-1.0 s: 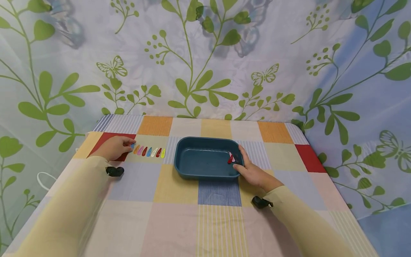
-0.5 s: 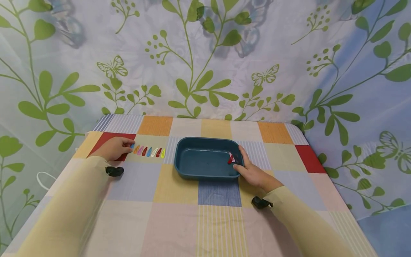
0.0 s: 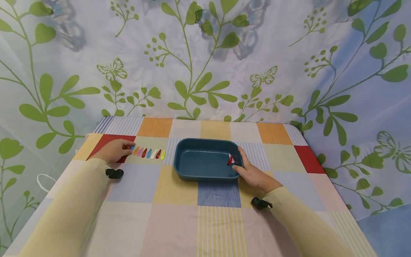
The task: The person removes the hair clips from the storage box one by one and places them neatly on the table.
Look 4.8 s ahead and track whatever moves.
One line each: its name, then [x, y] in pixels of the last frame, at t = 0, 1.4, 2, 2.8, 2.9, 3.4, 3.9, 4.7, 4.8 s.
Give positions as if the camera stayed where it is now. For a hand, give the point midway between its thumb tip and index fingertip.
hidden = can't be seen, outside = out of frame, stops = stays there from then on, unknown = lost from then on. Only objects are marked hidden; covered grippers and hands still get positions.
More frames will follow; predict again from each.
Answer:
left hand: [136, 150] [135, 150] [136, 150] [151, 134] [161, 133] [206, 141] [224, 148] [235, 162] [235, 163]

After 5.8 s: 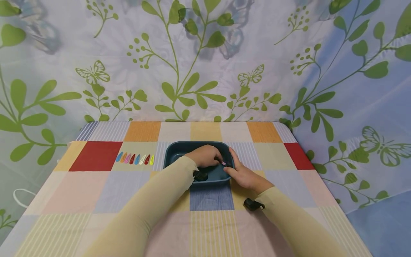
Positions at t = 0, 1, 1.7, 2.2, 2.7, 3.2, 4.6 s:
red hair clip: hidden hidden hidden [213, 146] [185, 136] [139, 137] [113, 155]
left hand: [224, 163] [224, 161] [225, 157] [219, 146] [191, 136] [144, 139] [117, 156]

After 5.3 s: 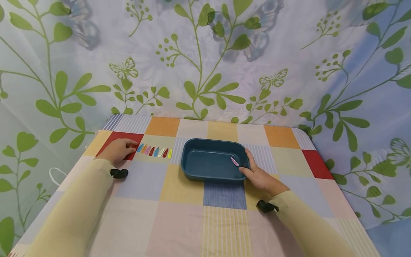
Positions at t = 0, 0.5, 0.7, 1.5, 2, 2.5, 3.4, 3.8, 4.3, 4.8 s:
left hand: [139, 148] [139, 149] [139, 149] [139, 149] [139, 149] [136, 143] [204, 138] [218, 142] [230, 150] [236, 158]

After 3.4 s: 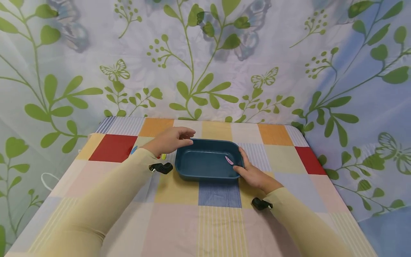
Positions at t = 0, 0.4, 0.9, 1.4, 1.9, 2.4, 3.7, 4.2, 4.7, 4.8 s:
left hand: [197, 138] [211, 142] [223, 150] [230, 157] [235, 160] [235, 162] [233, 162] stops

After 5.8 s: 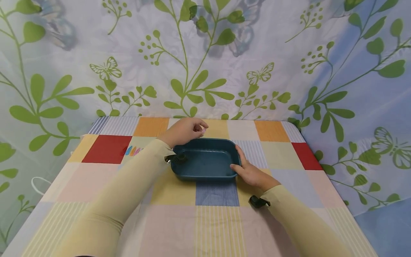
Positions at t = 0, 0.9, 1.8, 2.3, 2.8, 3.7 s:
pink hair clip: [203, 129] [126, 137] [118, 148] stops
left hand: [209, 131] [131, 138] [121, 148] stops

